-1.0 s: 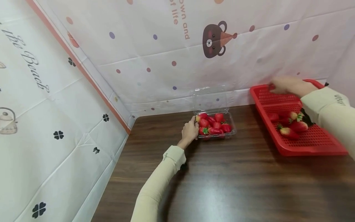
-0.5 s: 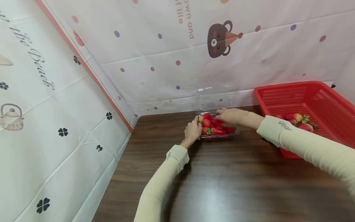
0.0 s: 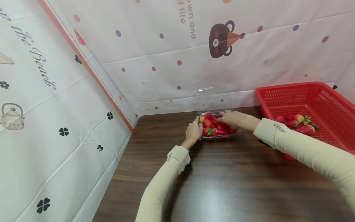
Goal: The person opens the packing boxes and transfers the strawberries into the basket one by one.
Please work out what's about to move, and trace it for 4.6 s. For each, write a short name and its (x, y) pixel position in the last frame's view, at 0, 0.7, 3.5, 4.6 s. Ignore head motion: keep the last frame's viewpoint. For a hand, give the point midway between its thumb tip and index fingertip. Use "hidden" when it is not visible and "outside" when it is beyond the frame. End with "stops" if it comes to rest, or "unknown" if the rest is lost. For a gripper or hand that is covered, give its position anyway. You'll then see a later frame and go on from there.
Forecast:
red strawberry: (223, 118) (230, 102) hidden hidden
right hand: (227, 124) (231, 107) (273, 94) (220, 134)

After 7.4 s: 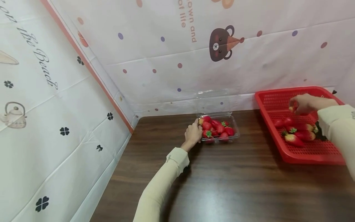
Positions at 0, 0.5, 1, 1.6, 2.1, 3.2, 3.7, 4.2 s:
red strawberry: (220, 129) (220, 129) (220, 129) (220, 129) (219, 129) (224, 113) (239, 75) (266, 65)

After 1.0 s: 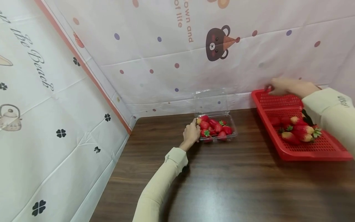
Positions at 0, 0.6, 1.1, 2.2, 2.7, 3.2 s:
red strawberry: (218, 128) (218, 128) (217, 128) (221, 112) (235, 74) (262, 65)
right hand: (271, 93) (216, 130) (218, 132) (221, 116) (236, 78) (263, 68)

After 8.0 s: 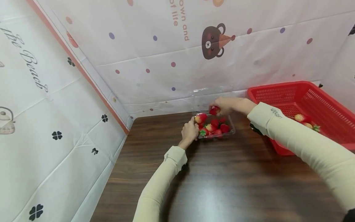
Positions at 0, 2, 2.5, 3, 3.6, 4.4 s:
red strawberry: (225, 128) (225, 128) (225, 128) (225, 128) (223, 129) (212, 69)

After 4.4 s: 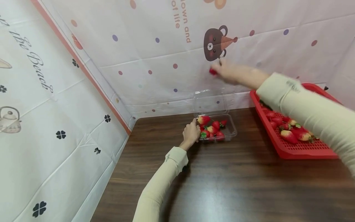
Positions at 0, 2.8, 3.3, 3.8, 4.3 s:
red strawberry: (216, 125) (216, 125) (216, 125) (216, 126) (217, 110)

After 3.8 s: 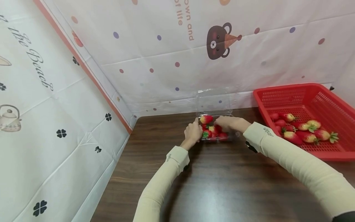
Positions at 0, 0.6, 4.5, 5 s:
red strawberry: (219, 126) (220, 109) hidden hidden
right hand: (221, 130) (219, 114) unknown

